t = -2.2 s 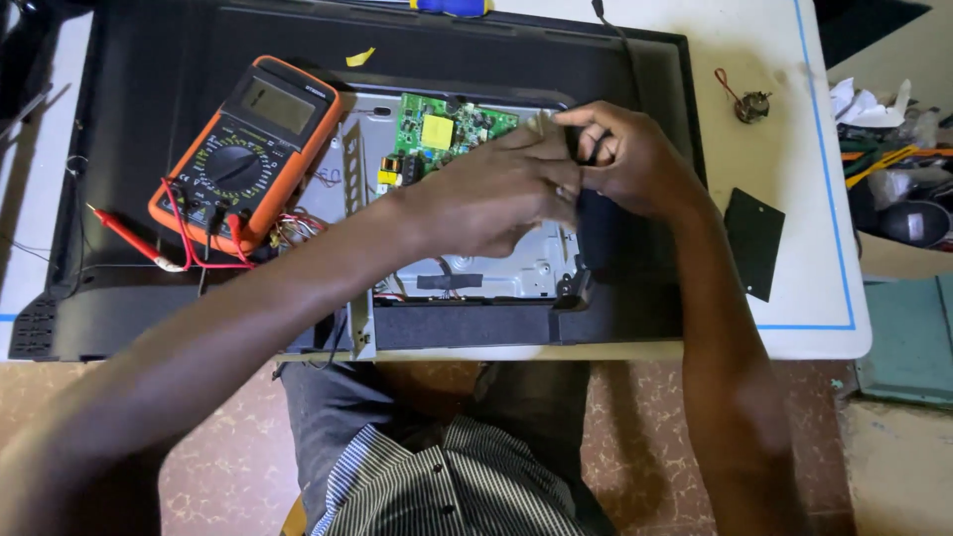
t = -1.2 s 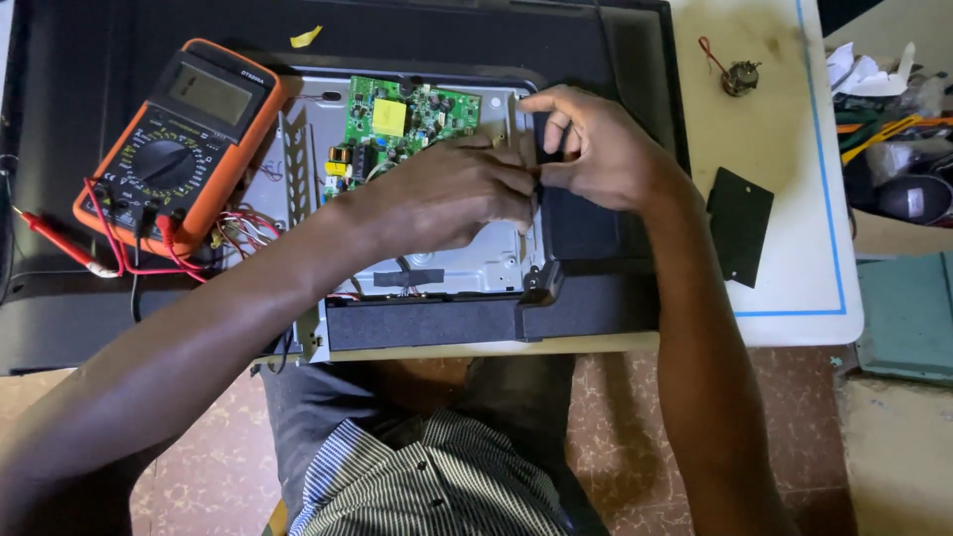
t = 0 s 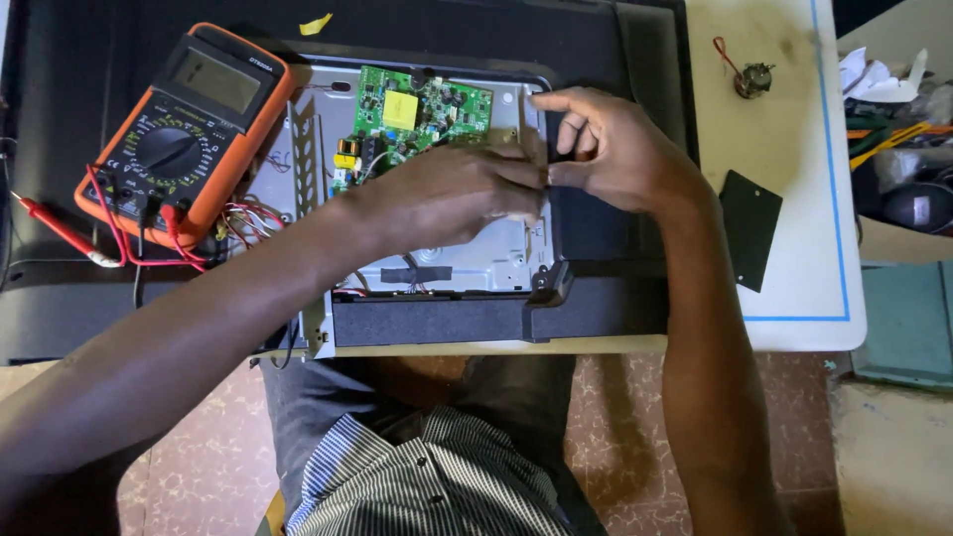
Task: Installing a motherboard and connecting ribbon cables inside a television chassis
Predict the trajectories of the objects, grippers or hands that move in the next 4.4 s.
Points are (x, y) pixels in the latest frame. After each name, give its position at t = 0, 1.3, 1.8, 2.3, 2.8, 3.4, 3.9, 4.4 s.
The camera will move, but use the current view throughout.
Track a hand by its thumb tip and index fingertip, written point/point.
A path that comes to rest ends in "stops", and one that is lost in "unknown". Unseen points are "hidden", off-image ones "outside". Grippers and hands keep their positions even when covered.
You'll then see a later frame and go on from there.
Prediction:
left hand: (472, 199)/(534, 222) (490, 164)/(539, 127) (479, 147)/(545, 101) (491, 146)/(534, 99) (492, 146)/(525, 108) (494, 140)/(538, 84) (490, 139)/(545, 79) (477, 103)/(513, 18)
right hand: (544, 181)/(536, 105) (547, 243)/(541, 178) (537, 254)/(536, 156) (538, 250)/(537, 143) (551, 258)/(553, 143) (544, 254)/(555, 137) (546, 254)/(551, 145) (550, 249)/(553, 142)

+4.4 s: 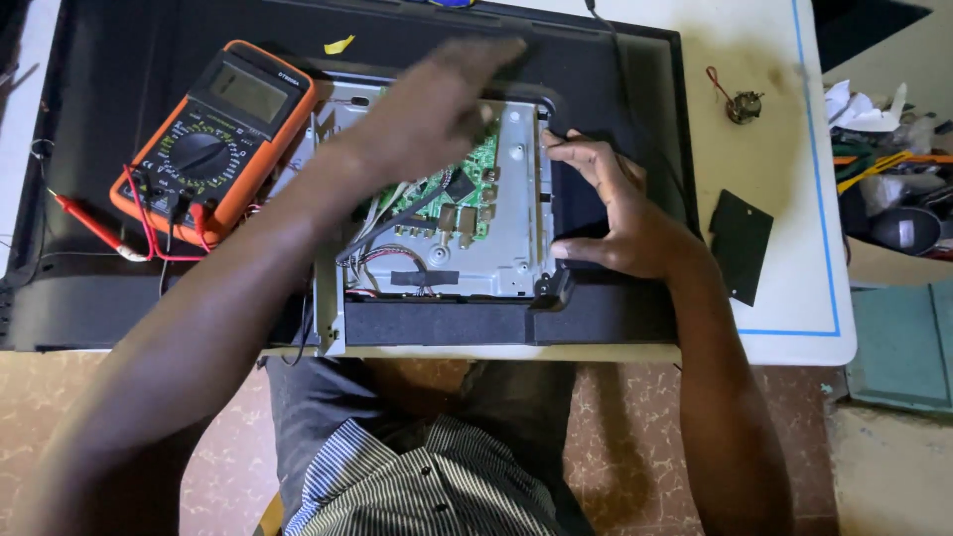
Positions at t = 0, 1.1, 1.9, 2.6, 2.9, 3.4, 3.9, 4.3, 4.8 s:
green motherboard: (444, 185) (433, 178) (432, 84) (455, 40) (480, 69) (511, 139) (573, 136) (591, 127) (527, 151)
light grey ribbon cable: (381, 220) (381, 220) (381, 220) (381, 220) (381, 220) (381, 220) (392, 272) (402, 320) (384, 305)
dark grey sleeved cable: (402, 216) (402, 216) (401, 168) (410, 96) (402, 136) (438, 202) (506, 231) (504, 194) (451, 208)
left hand: (485, 116)/(521, 41) (460, 109)/(437, 87) (396, 13)/(409, 1) outside/(326, 8) outside (500, 77)/(492, 53) (440, 263)/(411, 200) (420, 331)/(395, 248) (383, 352)/(404, 304)
right hand: (551, 253)/(554, 154) (540, 247)/(533, 163) (543, 245)/(534, 164) (538, 247)/(531, 168) (546, 235)/(531, 159) (552, 192)/(567, 151) (600, 194)/(631, 152) (619, 184)/(645, 153) (531, 238)/(578, 166)

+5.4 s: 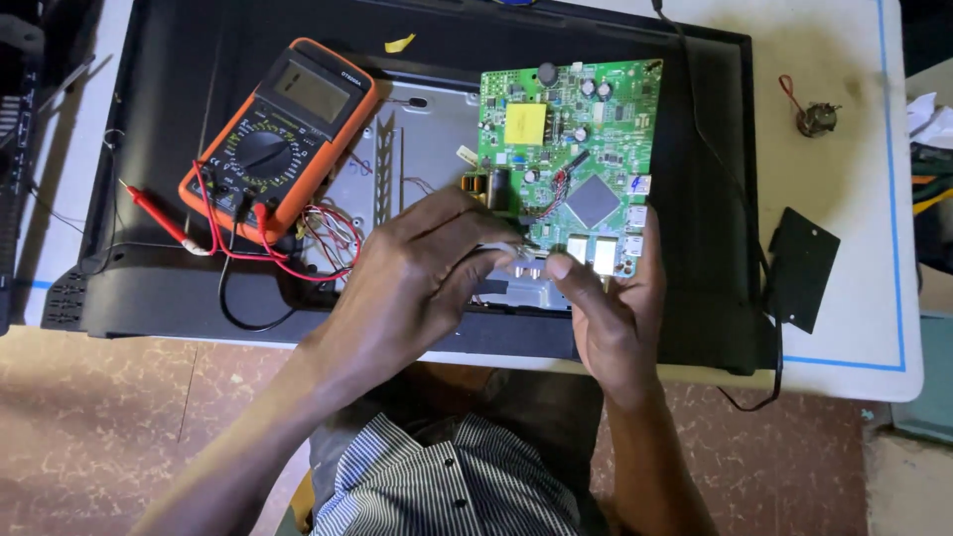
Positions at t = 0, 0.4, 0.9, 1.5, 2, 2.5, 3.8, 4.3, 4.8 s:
green motherboard: (569, 161) (564, 164) (563, 168) (562, 169) (559, 168) (568, 169) (597, 195) (575, 195) (557, 203)
light grey ribbon cable: (497, 249) (488, 232) (486, 238) (505, 247) (509, 251) (501, 268) (463, 291) stops
thin red and black wire: (417, 182) (417, 182) (417, 182) (417, 182) (417, 182) hidden (438, 214) (425, 153) (505, 98)
left hand: (510, 255)/(519, 243) (510, 251)/(519, 225) (507, 247)/(519, 236) (469, 252)/(522, 237) (463, 257)/(524, 244) (528, 284)/(477, 173) (440, 232)/(452, 200) (445, 163)/(423, 162) (519, 101)/(511, 99)
right hand: (560, 267)/(636, 195) (564, 269)/(641, 199) (561, 263)/(630, 189) (564, 263)/(630, 189) (549, 266)/(599, 188) (566, 269)/(650, 200) (590, 288)/(637, 260) (590, 298)/(629, 252) (581, 299)/(619, 247)

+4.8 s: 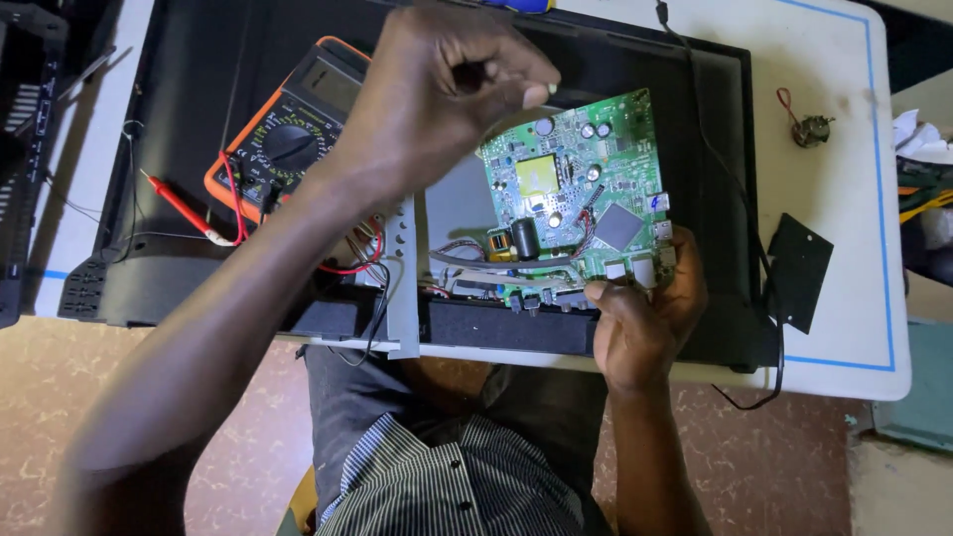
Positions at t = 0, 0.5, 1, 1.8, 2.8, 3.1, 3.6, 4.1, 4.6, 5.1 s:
green motherboard: (578, 197) (568, 195) (563, 194) (581, 185) (536, 191) (549, 197) (551, 197) (542, 203) stops
short metal side bracket: hidden hidden hidden hidden (643, 198) (639, 191) (633, 196) (606, 203) (609, 206) (615, 207)
thin red and black wire: (545, 89) (536, 105) (540, 115) (537, 125) stops
left hand: (555, 94)/(549, 91) (540, 108)/(546, 110) (525, 116)/(537, 118) (506, 124)/(513, 126) (507, 220)/(497, 176) (517, 223)/(504, 176) (516, 227)/(506, 179) (511, 229)/(501, 183) (515, 226)/(504, 181) (522, 233)/(520, 191)
right hand: (600, 290)/(637, 240) (587, 287)/(628, 240) (581, 283)/(620, 241) (592, 274)/(629, 225) (611, 273)/(615, 168) (605, 278)/(614, 170) (609, 292)/(610, 154) stops

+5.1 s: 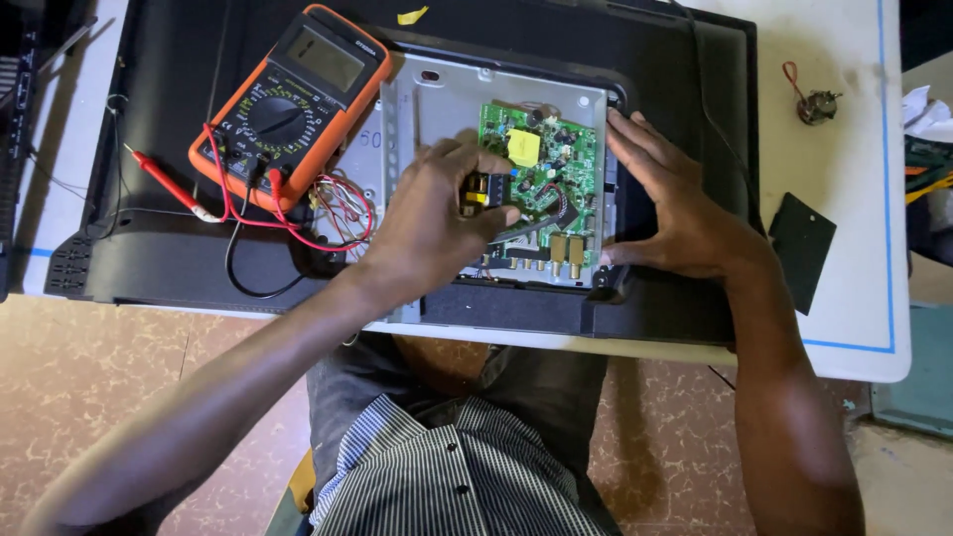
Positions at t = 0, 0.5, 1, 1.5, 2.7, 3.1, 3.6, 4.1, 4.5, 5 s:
long perforated metal bracket: (396, 167) (396, 167) (396, 167) (396, 167) (396, 167) (396, 167) (396, 167) (396, 167) (396, 167) (477, 249)
dark grey sleeved cable: (524, 228) (524, 228) (524, 228) (467, 225) (459, 212) (457, 220) (461, 219) (465, 217) (479, 224) (479, 224)
left hand: (514, 213)/(512, 170) (516, 205)/(504, 175) (477, 280)/(509, 162) (425, 265)/(440, 209) (434, 224)/(424, 199) (404, 193)/(392, 167) (444, 118)/(430, 120) (275, 86)/(251, 87) (243, 219)/(246, 231) (445, 269)/(429, 167)
right hand: (599, 275)/(605, 133) (611, 269)/(608, 137) (613, 236)/(612, 118) (620, 205)/(613, 122) (482, 219)/(476, 212) (483, 220)/(473, 207) (494, 228)/(486, 213) (492, 226)/(487, 206) (377, 304)/(417, 297) (562, 311)/(571, 323)

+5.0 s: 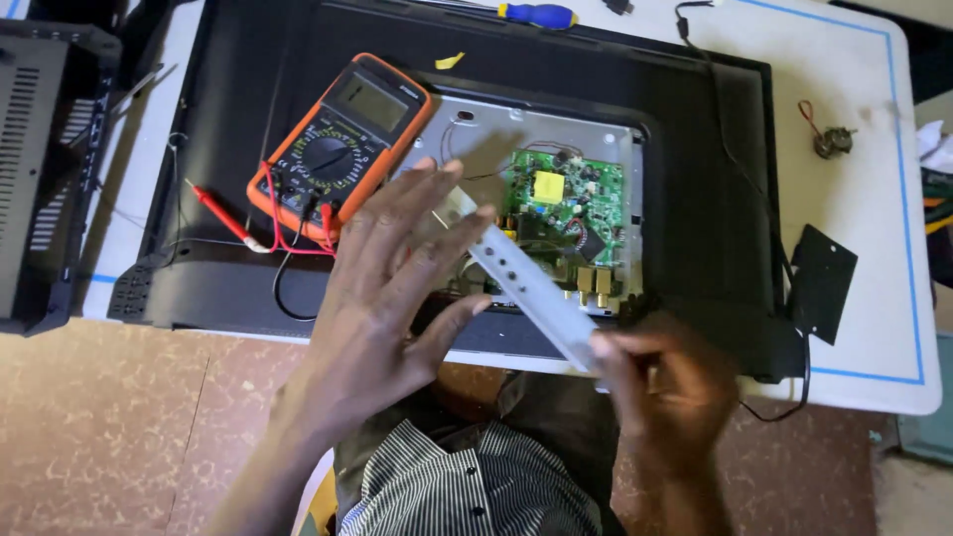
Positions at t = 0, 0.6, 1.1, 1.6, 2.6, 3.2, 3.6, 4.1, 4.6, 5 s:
long perforated metal bracket: (521, 280) (596, 274) (552, 313) (539, 311) (539, 304) stops
left hand: (495, 299)/(488, 207) (499, 305)/(512, 284) (484, 311)/(480, 303) (473, 308)/(471, 293) (462, 291)/(466, 281) (463, 301)/(459, 285) (459, 302)/(452, 294) (461, 303)/(454, 295) (468, 303)/(469, 286) (467, 290)/(461, 276)
right hand: (600, 339)/(610, 352) (657, 343)/(652, 321) (638, 317)/(636, 300) (624, 319)/(633, 313) (617, 313)/(624, 305) (616, 312)/(627, 308) (601, 323)/(606, 271) (579, 314)/(584, 263) stops

